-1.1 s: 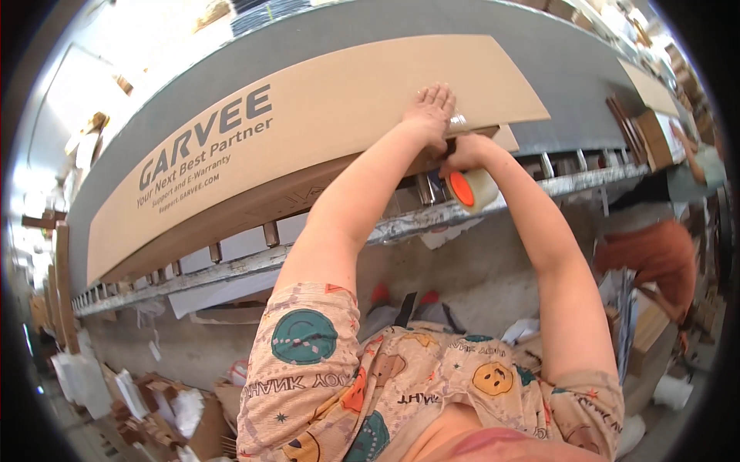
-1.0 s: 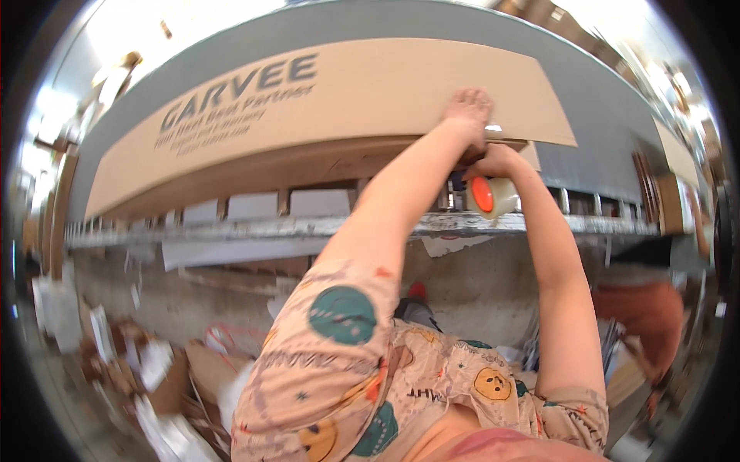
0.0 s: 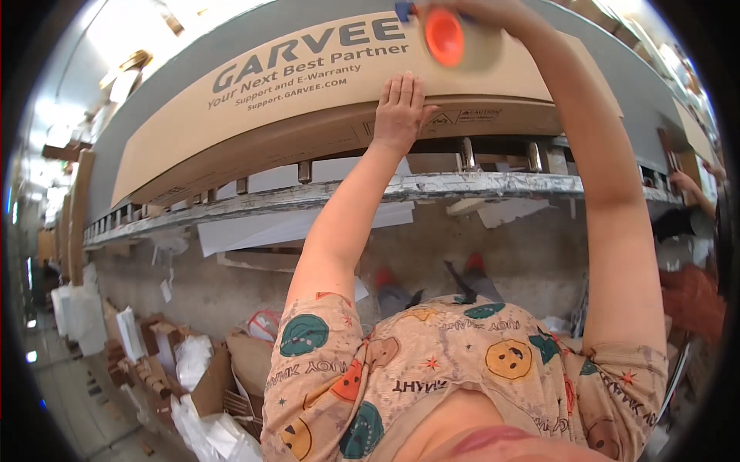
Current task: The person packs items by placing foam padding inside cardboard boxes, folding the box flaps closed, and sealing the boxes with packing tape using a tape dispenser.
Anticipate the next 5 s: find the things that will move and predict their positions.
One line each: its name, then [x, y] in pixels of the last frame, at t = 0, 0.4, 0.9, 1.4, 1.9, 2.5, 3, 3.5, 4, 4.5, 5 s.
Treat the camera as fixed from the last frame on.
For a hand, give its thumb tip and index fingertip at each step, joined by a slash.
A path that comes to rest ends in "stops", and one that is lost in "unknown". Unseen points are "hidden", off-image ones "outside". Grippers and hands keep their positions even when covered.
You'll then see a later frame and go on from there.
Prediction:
blue and orange tape dispenser: [449, 35] [463, 144] [442, 171] [349, 50] [329, 46] stops
long GARVEE cardboard box: [341, 84] [318, 88] [302, 89] [272, 94] [238, 104] [234, 110] [226, 110] [187, 127] [201, 122] [250, 112] [233, 123]
left hand: [435, 109]/[423, 82] [413, 113]/[415, 89] [425, 117]/[431, 66] [242, 158]/[216, 146] [225, 167]/[201, 152] [196, 161]/[172, 145] [197, 170]/[173, 153] [198, 171]/[183, 155] [186, 174]/[178, 164] [154, 163]/[161, 175] [197, 174]/[181, 144]
right hand: [441, 15]/[457, 25] [442, 137]/[463, 123] [412, 154]/[416, 144] [361, 27]/[349, 38] [258, 135]/[235, 98] [252, 144]/[228, 116] [169, 109]/[155, 92] [101, 172]/[94, 161] [178, 118]/[183, 107] [187, 84]/[204, 79] [189, 88]/[198, 79]

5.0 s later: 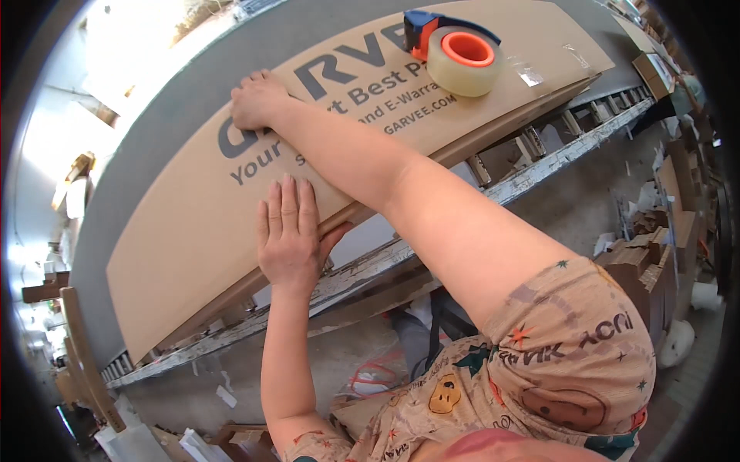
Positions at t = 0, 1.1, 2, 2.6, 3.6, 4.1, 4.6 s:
blue and orange tape dispenser: [457, 53] [458, 204] [348, 277] [339, 323] [188, 391] [212, 386] [240, 441]
long GARVEE cardboard box: [353, 139] [318, 160] [292, 174] [261, 189] stops
left hand: [343, 224]/[306, 180] [327, 216]/[302, 192] [296, 230]/[287, 210] [251, 263]/[226, 229] [168, 334]/[156, 323] [189, 313]/[154, 289] [197, 382]/[232, 371]
right hand: [236, 108]/[240, 97] [481, 166]/[462, 146] [347, 259]/[360, 223] [335, 295]/[343, 259] [200, 371]/[199, 347] [212, 364]/[217, 339] [284, 415]/[244, 373]

